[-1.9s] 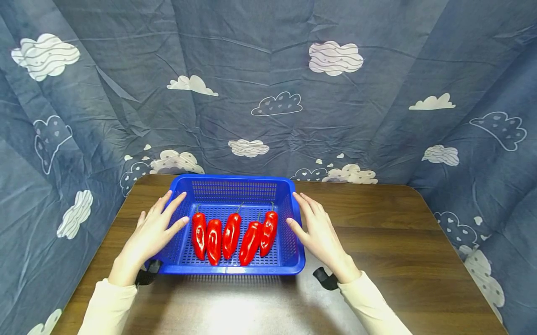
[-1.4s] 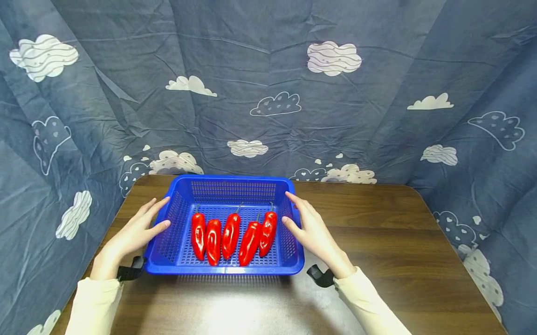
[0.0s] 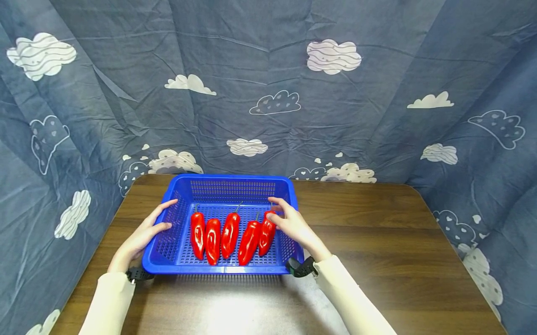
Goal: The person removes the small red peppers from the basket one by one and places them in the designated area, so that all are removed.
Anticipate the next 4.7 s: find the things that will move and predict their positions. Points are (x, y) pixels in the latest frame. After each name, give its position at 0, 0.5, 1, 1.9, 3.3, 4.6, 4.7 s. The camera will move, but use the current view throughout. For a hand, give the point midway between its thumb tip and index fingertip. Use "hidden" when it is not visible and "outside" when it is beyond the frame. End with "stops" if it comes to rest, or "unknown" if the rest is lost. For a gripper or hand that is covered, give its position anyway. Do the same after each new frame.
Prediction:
small red pepper: (266, 234) (266, 234) (265, 234) (260, 233) (258, 229) (261, 223) (261, 222)
right hand: (275, 207) (273, 209) (269, 212) (265, 215) (266, 219) (266, 212) (267, 211)

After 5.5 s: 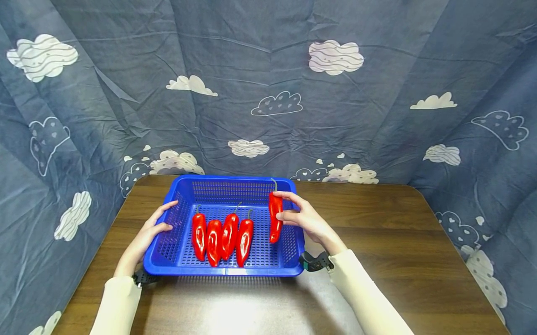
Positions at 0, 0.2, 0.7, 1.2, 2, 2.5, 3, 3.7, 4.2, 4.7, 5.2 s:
small red pepper: (275, 217) (281, 215) (294, 215) (302, 215) (315, 217) (318, 221) (320, 224) (318, 228) stops
right hand: (283, 204) (288, 203) (301, 203) (310, 202) (323, 205) (326, 209) (328, 213) (324, 216) (321, 215) (320, 213) (317, 213)

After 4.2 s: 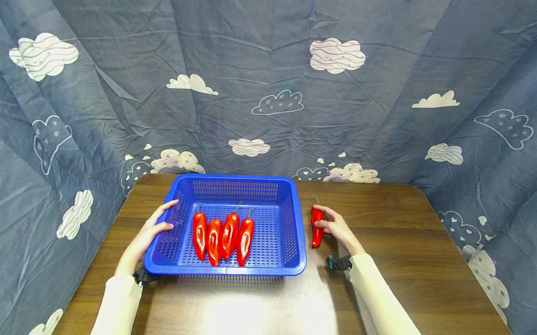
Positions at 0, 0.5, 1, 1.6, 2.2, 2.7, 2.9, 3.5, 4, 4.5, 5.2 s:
right hand: (322, 214) (321, 213) (318, 212) (320, 214) (327, 215) (330, 213) (332, 210) (322, 201) (308, 196) (291, 197) (273, 202)

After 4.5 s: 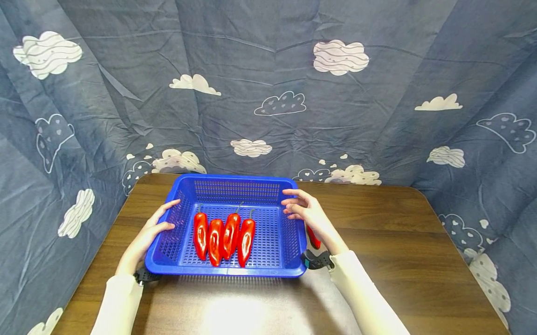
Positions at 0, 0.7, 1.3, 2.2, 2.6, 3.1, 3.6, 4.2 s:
right hand: (293, 198) (274, 203) (265, 207) (259, 216) (255, 221) (254, 226) (254, 222) (255, 216)

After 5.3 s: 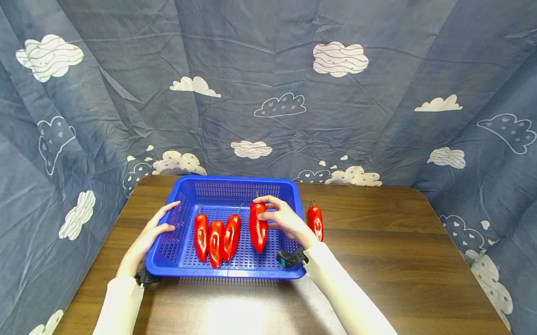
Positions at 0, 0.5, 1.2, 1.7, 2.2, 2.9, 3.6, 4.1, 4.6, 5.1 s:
small red pepper: (258, 227) (269, 225) (279, 223) (288, 221) (298, 221) (315, 221) (327, 223) (332, 225) (335, 227) (335, 229)
right hand: (264, 209) (275, 205) (286, 203) (295, 202) (305, 201) (321, 201) (332, 204) (337, 206) (340, 210) (340, 212)

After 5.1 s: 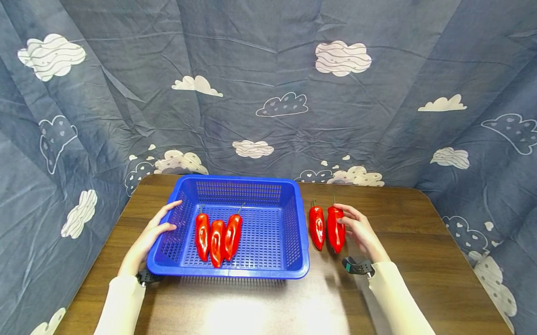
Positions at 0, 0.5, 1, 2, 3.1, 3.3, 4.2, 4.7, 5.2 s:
right hand: (342, 212) (342, 213) (340, 214) (340, 213) (338, 204) (333, 202) (312, 199) (296, 200) (281, 201)

